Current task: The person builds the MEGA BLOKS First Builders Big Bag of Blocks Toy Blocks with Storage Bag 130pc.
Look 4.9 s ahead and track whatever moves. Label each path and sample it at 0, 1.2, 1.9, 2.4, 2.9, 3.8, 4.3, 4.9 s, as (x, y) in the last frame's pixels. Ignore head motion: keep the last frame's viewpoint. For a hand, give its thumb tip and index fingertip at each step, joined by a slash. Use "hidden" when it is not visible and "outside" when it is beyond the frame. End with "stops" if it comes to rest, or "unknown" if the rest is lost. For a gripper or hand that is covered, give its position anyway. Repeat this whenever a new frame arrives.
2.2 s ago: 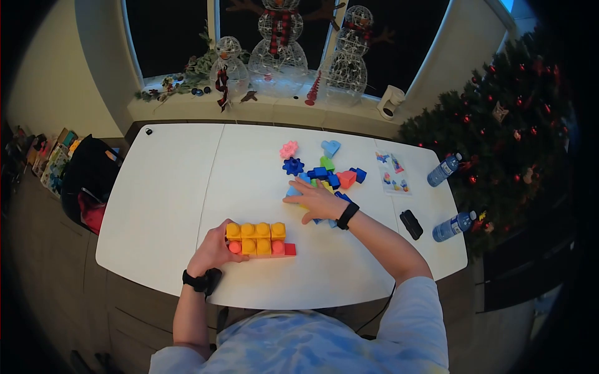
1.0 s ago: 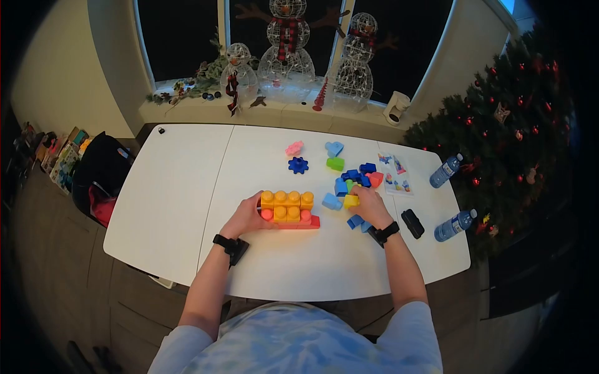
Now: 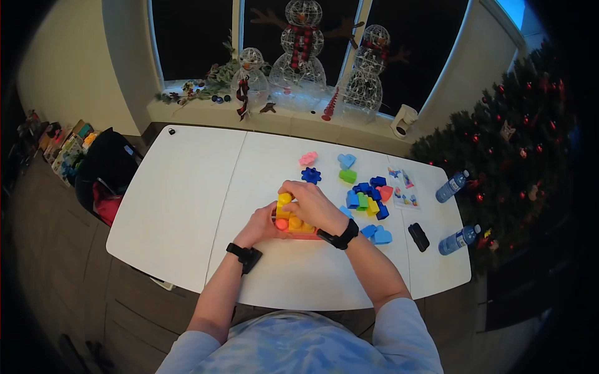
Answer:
dark blue single block: (363, 188) (360, 177) (299, 202) stops
dark blue single block: (382, 211) (382, 211) (382, 211) (382, 209) (382, 208) (316, 204) (311, 204) (311, 205)
yellow single block: (373, 207) (373, 207) (373, 207) (373, 207) (373, 207) (373, 207) (370, 200) (367, 193)
right hand: (286, 204)/(285, 191) (365, 180)/(360, 173) (299, 210)/(298, 191) (360, 180)/(364, 168) (382, 212)/(387, 201) (315, 211)/(313, 193) (356, 194)/(364, 180) (370, 201)/(374, 185)

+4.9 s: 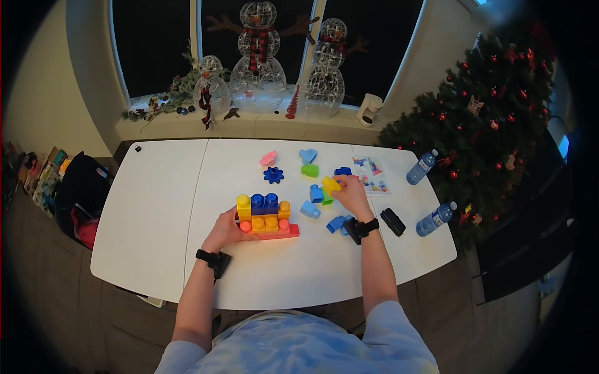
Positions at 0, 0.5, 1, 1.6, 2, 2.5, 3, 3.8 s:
yellow single block: (330, 185) (286, 202) (285, 203) (285, 209) (286, 207) (285, 204) (285, 203) hidden
green single block: (310, 170) (310, 170) (310, 170) (317, 177) (322, 183) (328, 189) (327, 196) (244, 196)
light blue axle block: (308, 155) (308, 155) (308, 155) (308, 155) (320, 160) (327, 171) (337, 186) (337, 186)
dark blue gear: (273, 175) (273, 175) (273, 175) (282, 173) (299, 182) (321, 209) stops
pink gear: (269, 158) (269, 158) (269, 158) (275, 158) (293, 168) (315, 193) (319, 195) (319, 195)
left hand: (257, 236)/(250, 209) (258, 236)/(251, 209) (256, 236)/(249, 211) (256, 238)/(249, 211) (256, 235)/(249, 210) (257, 237)/(251, 210) (257, 236)/(250, 209) (253, 215)/(250, 196)
right hand: (333, 192)/(336, 176) (288, 210)/(288, 194) (300, 205)/(290, 183) (276, 178)/(272, 157) (294, 186)/(288, 166) (322, 204)/(312, 184) (329, 201)/(330, 189) (249, 203)/(248, 186)

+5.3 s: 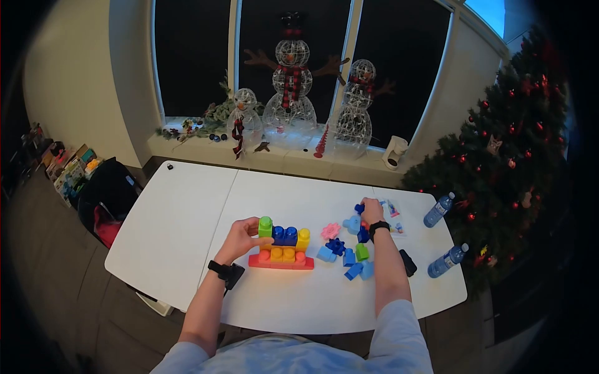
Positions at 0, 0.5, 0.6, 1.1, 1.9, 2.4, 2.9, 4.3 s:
dark blue single block: (360, 208) (282, 224) stops
dark blue single block: (363, 234) (363, 234) (363, 234) (363, 234) (361, 218) (292, 226) stops
green single block: (362, 252) (362, 252) (362, 252) (362, 252) (362, 252) (362, 252) hidden (307, 230)
right hand: (363, 209)/(361, 201) (282, 231)/(287, 216) (280, 235)/(284, 220) (285, 231)/(292, 211) (361, 221)/(368, 208) (295, 234)/(295, 218) (316, 228)/(324, 207) (305, 236)/(307, 219)

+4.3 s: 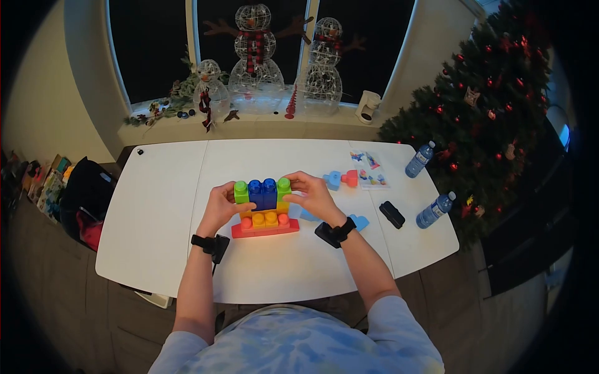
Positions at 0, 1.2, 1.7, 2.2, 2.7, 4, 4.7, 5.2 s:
medium blue single block: hidden (330, 216) (334, 213) (282, 172) (255, 179) stops
medium blue single block: (329, 207) (329, 207) (329, 207) hidden hidden (328, 194) (271, 178) (272, 179)
wide light blue block: (359, 223) (342, 207) stops
left hand: (253, 204)/(248, 191) (256, 205)/(250, 190) (257, 199)/(248, 176) (257, 198)/(251, 182) (257, 199)/(249, 184) (257, 192)/(251, 178) unknown
right hand: (284, 197)/(283, 178) (336, 217)/(344, 189) (324, 217)/(336, 207) (283, 180)/(286, 156) (256, 187)/(254, 165) (323, 197)/(329, 184) (271, 187)/(267, 165) (304, 164)/(310, 139)

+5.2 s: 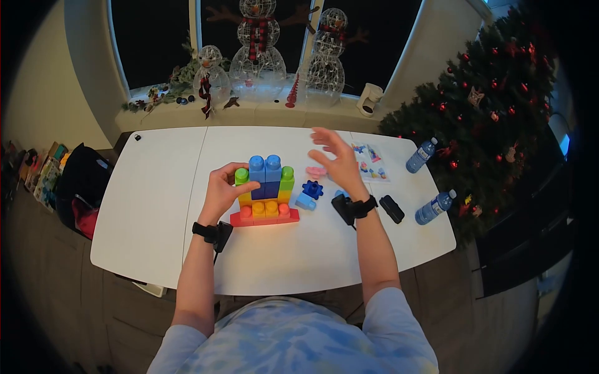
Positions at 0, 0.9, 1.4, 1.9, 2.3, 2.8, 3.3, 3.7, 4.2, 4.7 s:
red and yellow block base: (265, 211) (264, 211) (264, 212) (264, 211) (264, 212) (264, 212) (264, 212) (264, 212) (255, 185) (258, 164)
yellow single block: (244, 195) (246, 195) (245, 196) (245, 197) (245, 198) (245, 199) (245, 199) (244, 199) (236, 171) (240, 150)
dark blue single block: (258, 194) (258, 195) (257, 195) (258, 195) (257, 195) (257, 196) (257, 197) (258, 195) (247, 168) (250, 147)
dark blue single block: (271, 194) (272, 194) (270, 194) (270, 194) (271, 195) (270, 195) (270, 196) (271, 195) (260, 167) (262, 146)
yellow single block: (285, 194) (285, 194) (283, 194) (283, 194) (284, 195) (283, 195) (283, 195) (284, 195) (273, 167) (274, 145)
green single block: (241, 178) (242, 175) (244, 175) (244, 176) (245, 177) (245, 177) (245, 177) (243, 182) (233, 154) (236, 135)
dark blue single block: (258, 187) (258, 188) (256, 189) (257, 190) (256, 190) (257, 190) (256, 191) (257, 189) (247, 160) (250, 139)
dark blue single block: (272, 186) (272, 187) (270, 187) (271, 187) (271, 188) (271, 190) (271, 189) (271, 187) (261, 159) (263, 137)
green single block: (287, 179) (287, 178) (285, 186) (287, 179) (287, 180) (286, 179) (287, 179) (286, 178) (274, 152) (273, 131)
medium blue single block: (257, 168) (257, 167) (258, 174) (258, 176) (258, 177) (259, 177) (259, 177) (258, 178) (246, 150) (248, 129)
medium blue single block: (273, 168) (273, 167) (272, 177) (274, 176) (274, 177) (274, 176) (275, 177) (274, 176) (260, 149) (261, 128)
wide light blue block: (341, 194) (291, 138) (262, 156) (266, 159) (266, 160) (266, 159) (267, 164) (266, 161) (252, 134) (253, 114)
light blue single block: (305, 202) (305, 202) (305, 202) (305, 202) (305, 197) (292, 134) (265, 141) (268, 139) (252, 114) (252, 96)
left hand: (257, 183)/(251, 166) (269, 179)/(260, 151) (268, 179)/(259, 155) (269, 178)/(259, 155) (270, 180)/(261, 162) (269, 182)/(261, 164) (269, 183)/(261, 166) (260, 194)/(249, 167) (247, 167)/(239, 152) (251, 146)/(242, 127)
right hand: (308, 154)/(314, 128) (271, 144)/(296, 123) (256, 158)/(263, 141) (281, 150)/(282, 136) (304, 206)/(306, 192) (292, 145)/(292, 126) (265, 150)/(261, 131) (285, 137)/(287, 105) (340, 164)/(344, 149) (334, 184)/(333, 168)

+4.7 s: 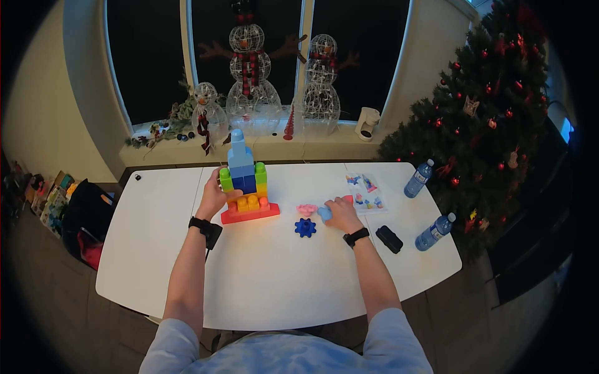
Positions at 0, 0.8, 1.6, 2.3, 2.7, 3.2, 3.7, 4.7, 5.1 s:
light blue axle block: (325, 213) (331, 243) (282, 240) (276, 235) (249, 225) (242, 221) stops
dark blue gear: (305, 227) (305, 236) (270, 245) (268, 244) (242, 230) stops
pink gear: (306, 209) (306, 209) (306, 209) (306, 209) (306, 209) (306, 209) (311, 208) (279, 243) (272, 245)
coral axle block: (347, 201) (347, 201) (347, 201) (347, 201) (347, 201) (345, 218) (341, 215) (300, 244) (286, 248)
left hand: (240, 189)/(231, 170) (300, 237)/(303, 227) (263, 242)/(268, 239) (264, 243)/(265, 240) (243, 233)/(233, 227) (247, 237)/(231, 227) (309, 214)/(311, 200) (272, 235)/(282, 223) (268, 242)/(274, 223)
right hand: (328, 220)/(326, 203) (327, 245)/(334, 232) (289, 245)/(284, 230) (278, 247)/(275, 230) (286, 244)/(282, 219) (346, 219)/(342, 204) (333, 217)/(335, 203) (294, 237)/(292, 224) (279, 245)/(278, 227)

